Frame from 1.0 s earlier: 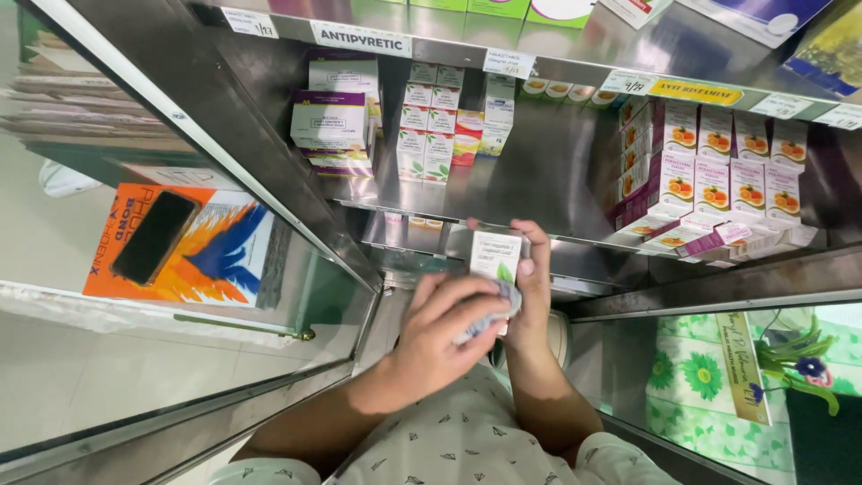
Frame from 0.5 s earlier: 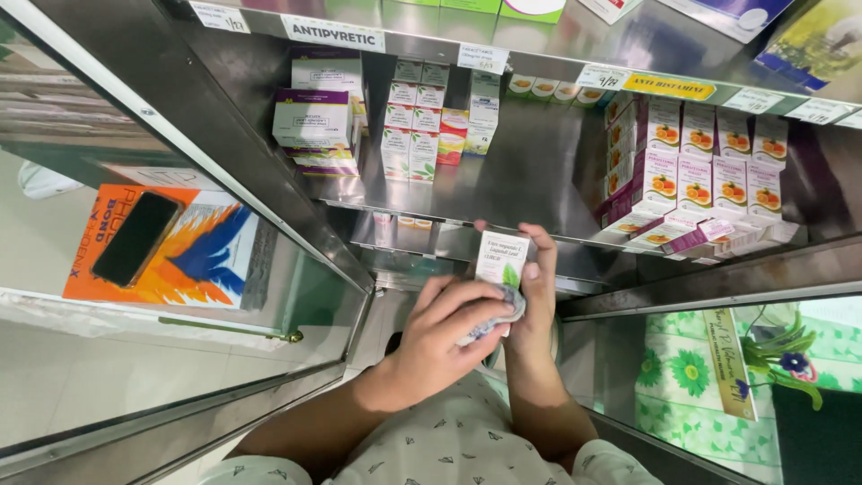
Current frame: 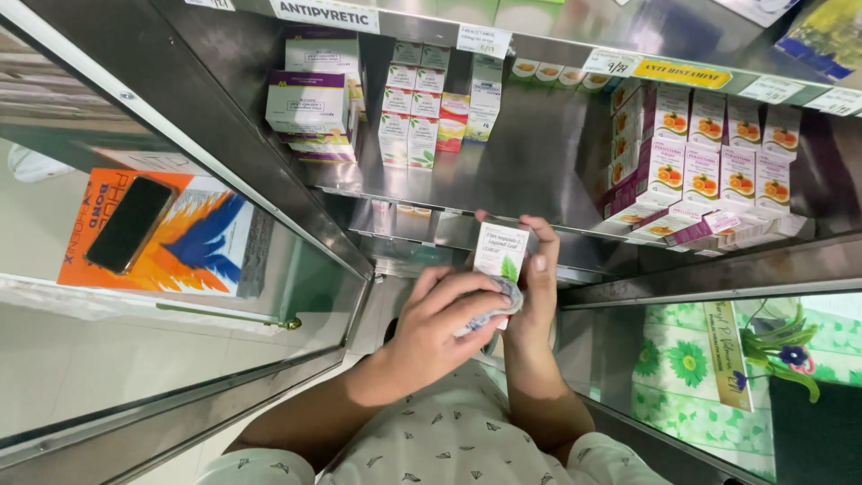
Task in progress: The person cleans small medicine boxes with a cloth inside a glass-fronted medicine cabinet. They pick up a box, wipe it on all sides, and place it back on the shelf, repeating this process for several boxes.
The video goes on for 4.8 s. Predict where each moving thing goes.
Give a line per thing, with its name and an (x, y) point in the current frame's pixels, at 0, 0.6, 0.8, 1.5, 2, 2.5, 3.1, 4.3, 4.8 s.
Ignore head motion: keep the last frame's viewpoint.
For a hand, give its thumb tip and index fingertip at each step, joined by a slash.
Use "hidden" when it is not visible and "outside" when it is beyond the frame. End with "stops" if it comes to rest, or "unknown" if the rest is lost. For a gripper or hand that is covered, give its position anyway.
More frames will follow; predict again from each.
white medicine box with green leaf print: (497, 272) (474, 286) (480, 282) (497, 282) (500, 285) (496, 288) (507, 280) (487, 289) (488, 288)
crumpled grey cloth: (494, 299) (450, 267) (487, 275) (472, 291) (481, 266) (488, 252) (516, 296) (484, 269) (489, 254)
left hand: (501, 310)/(509, 300) (458, 276)/(466, 264) (493, 289)/(502, 280) (487, 298)/(493, 291) (495, 276)/(503, 265) (506, 266)/(509, 254) (522, 311)/(531, 301) (494, 278)/(501, 263) (495, 266)/(506, 232)
right hand: (543, 258)/(528, 218) (519, 264)/(500, 220) (520, 266)/(500, 219) (545, 270)/(530, 222) (550, 267)/(532, 221) (546, 271)/(524, 228) (551, 266)/(529, 224) (531, 268)/(520, 233) (532, 270)/(519, 230)

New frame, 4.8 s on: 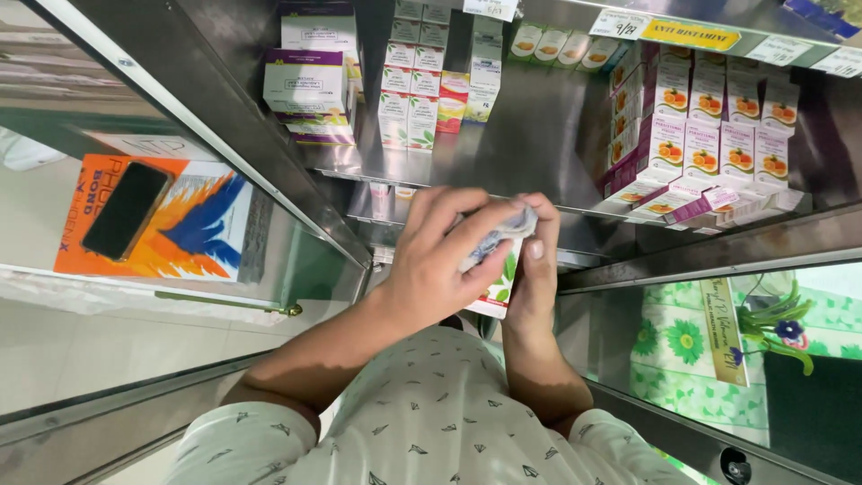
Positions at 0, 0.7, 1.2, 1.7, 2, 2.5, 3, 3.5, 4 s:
white medicine box with green leaf print: (500, 264) (521, 255) (511, 251) (514, 237) (506, 251) (497, 262) (504, 263) (496, 259) (490, 262)
crumpled grey cloth: (504, 228) (524, 283) (515, 275) (516, 270) (518, 215) (510, 218) (517, 244) (499, 221) (501, 216)
left hand: (509, 241)/(522, 204) (525, 297)/(538, 288) (520, 294)/(533, 285) (524, 283)/(535, 272) (524, 234)/(538, 221) (518, 238)/(529, 227) (517, 254)/(530, 245) (506, 245)/(516, 230) (509, 235)/(523, 219)
right hand: (545, 245)/(532, 205) (568, 238)/(548, 200) (558, 230)/(537, 186) (564, 224)/(547, 183) (553, 231)/(534, 191) (543, 242)/(525, 198) (547, 240)/(525, 192) (535, 236)/(501, 236) (532, 236)/(494, 216)

